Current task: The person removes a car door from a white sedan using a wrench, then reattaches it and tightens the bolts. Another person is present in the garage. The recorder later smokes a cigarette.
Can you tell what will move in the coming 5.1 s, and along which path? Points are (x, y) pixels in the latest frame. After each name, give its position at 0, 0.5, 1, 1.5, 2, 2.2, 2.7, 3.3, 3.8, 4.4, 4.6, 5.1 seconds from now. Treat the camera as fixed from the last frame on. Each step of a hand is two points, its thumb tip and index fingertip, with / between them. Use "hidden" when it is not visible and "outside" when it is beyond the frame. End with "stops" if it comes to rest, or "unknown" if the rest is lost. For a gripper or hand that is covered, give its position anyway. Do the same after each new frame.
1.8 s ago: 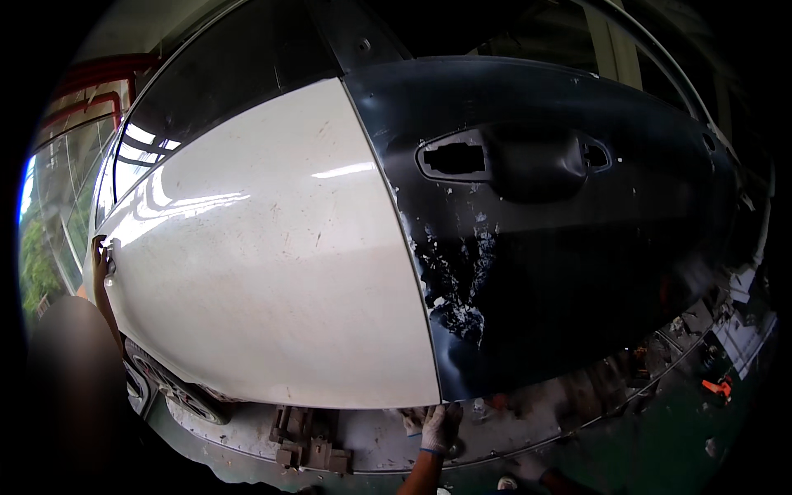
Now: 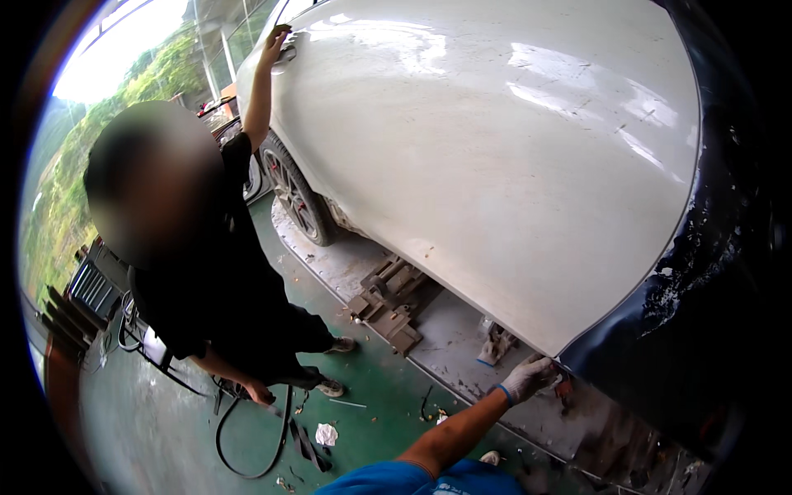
dark unpainted car door: (705, 309) (699, 301) (702, 306) (698, 309) (696, 310) (691, 309) (688, 312) (704, 294) (713, 294) (717, 291) (717, 292) (730, 298)
small silver wrench: hidden hidden hidden hidden hidden hidden hidden (509, 482) (516, 479) (518, 477) (516, 490) (550, 474)
right hand: (515, 469)/(520, 464) (514, 470)/(524, 460) (512, 477)/(523, 470) (511, 476)/(520, 470) (513, 477)/(520, 470) (512, 477)/(520, 469) (512, 476)/(519, 470) (515, 478)/(515, 482) (506, 482)/(510, 487) (506, 484)/(509, 484) (502, 494)/outside outside/(507, 492)

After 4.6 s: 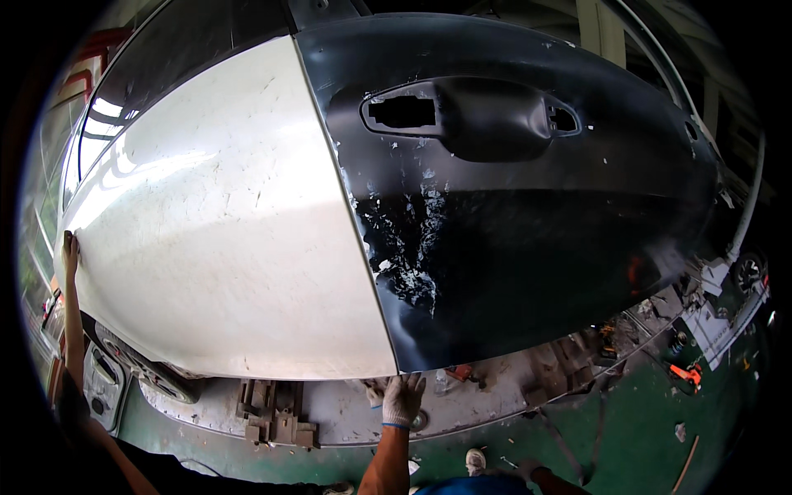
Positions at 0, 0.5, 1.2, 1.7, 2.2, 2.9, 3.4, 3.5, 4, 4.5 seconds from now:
dark unpainted car door: (526, 204) (541, 199) (522, 209) (517, 203) (533, 197) (529, 195) (531, 194) (542, 190) (543, 210) (509, 236)
small silver wrench: (510, 463) (518, 434) (529, 376) hidden hidden hidden hidden (512, 358) (528, 363) (551, 388)
left hand: (397, 377)/(403, 364) (400, 377)/(404, 370) (398, 377)/(404, 372) (405, 381)/(405, 368) (409, 378)/(409, 367) (407, 378)/(409, 371) (407, 377)/(410, 366) (413, 377)/(413, 363) (405, 377)/(411, 362) (396, 375)/(405, 367)
right hand: (501, 475)/(515, 472) (495, 483)/(497, 474) (516, 366)/(508, 365) (486, 361)/(485, 356) (490, 351)/(485, 352) (481, 352)/(478, 352) (484, 352)/(481, 352) (487, 355)/(485, 352) (504, 364)/(497, 359) (535, 384)/(529, 375)

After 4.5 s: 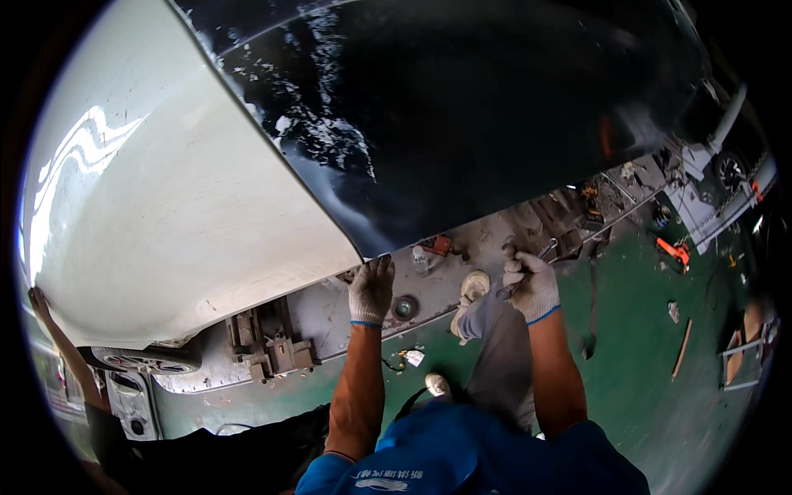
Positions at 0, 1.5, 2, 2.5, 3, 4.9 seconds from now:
dark unpainted car door: (458, 87) (482, 95) (477, 84) (484, 66) (484, 41) (474, 40)
small silver wrench: (540, 255) (589, 363) (593, 406) (591, 396) hidden hidden
right hand: (520, 252)/(510, 241) (575, 354)/(573, 342) (577, 399)/(577, 396) (575, 394)/(573, 393) (565, 380)/(563, 384) (581, 412)/(584, 407)

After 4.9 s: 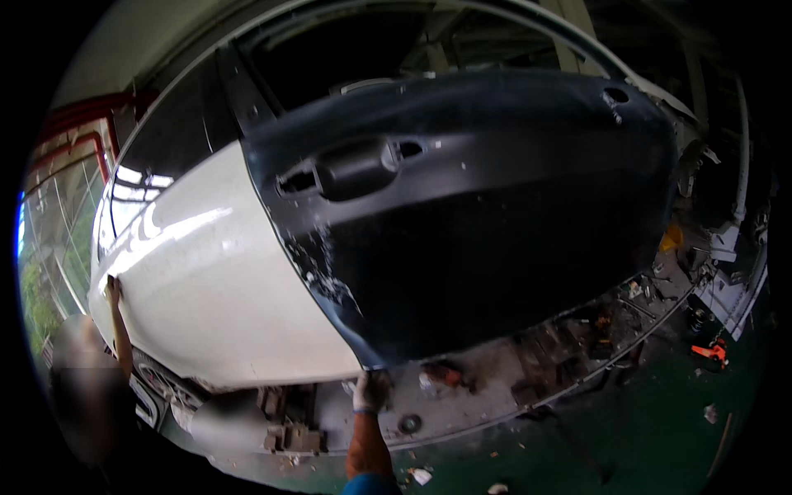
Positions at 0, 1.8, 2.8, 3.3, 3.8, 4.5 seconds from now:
dark unpainted car door: (464, 204) (492, 199) (492, 199) (525, 198) (587, 181) (639, 168)
small silver wrench: hidden hidden (699, 414) (698, 353) (668, 257) (653, 231)
left hand: (363, 372)/(372, 370) (476, 434)/(486, 444) (616, 297)/(617, 296) (617, 290)/(618, 288) (618, 284)/(621, 283) (633, 289)/(634, 289)
right hand: outside outside (697, 420)/(699, 418) (700, 358)/(700, 357) (673, 257)/(669, 260) (661, 232)/(655, 230)

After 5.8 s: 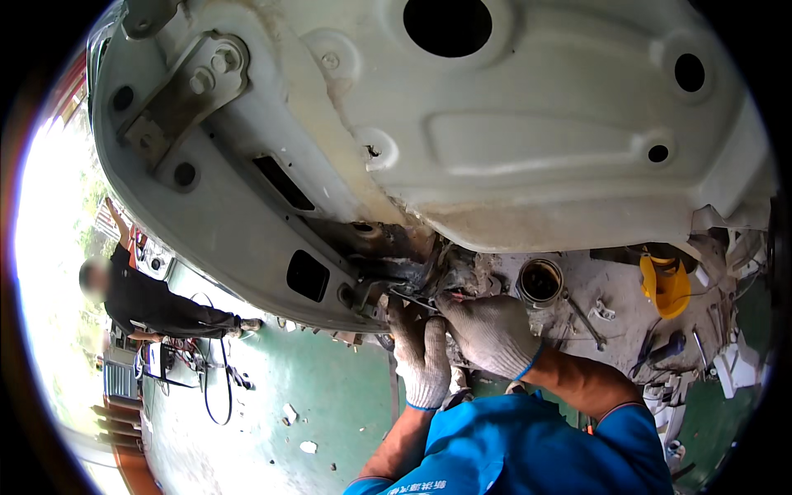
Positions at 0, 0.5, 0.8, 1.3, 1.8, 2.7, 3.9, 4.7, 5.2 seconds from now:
left hand: (433, 321)/(396, 294) (431, 321)/(393, 291) (435, 324)/(395, 295) (447, 338)/(399, 310) (437, 319)/(383, 291) (431, 317)/(390, 290) (429, 320)/(390, 293) (434, 318)/(389, 293) (439, 316)/(393, 290)
right hand: (453, 317)/(444, 300) (450, 323)/(445, 303) (442, 328)/(439, 316) (429, 330)/(431, 318) (452, 326)/(455, 315) (447, 325)/(448, 314) (455, 325)/(454, 310) (445, 333)/(444, 316) (423, 329)/(418, 315)

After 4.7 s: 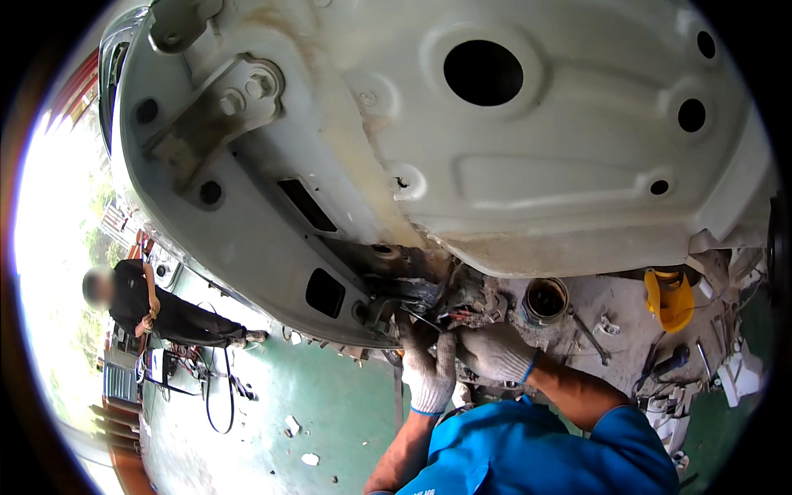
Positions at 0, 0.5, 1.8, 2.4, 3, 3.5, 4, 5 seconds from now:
small silver wrench: (424, 321) (427, 325) (428, 328) (426, 316) (431, 318) (428, 317) (429, 324) (469, 404)
left hand: (444, 335)/(401, 310) (449, 333)/(404, 307) (451, 332)/(403, 309) (452, 328)/(400, 306) (454, 335)/(405, 309) (449, 332)/(404, 308) (450, 335)/(403, 311) (454, 410)/(439, 391)
right hand: (454, 349)/(452, 333) (432, 346)/(427, 331) (418, 342)/(413, 320) (459, 343)/(467, 334) (461, 342)/(469, 337) (457, 343)/(462, 334) (429, 341)/(421, 325) (473, 392)/(462, 382)

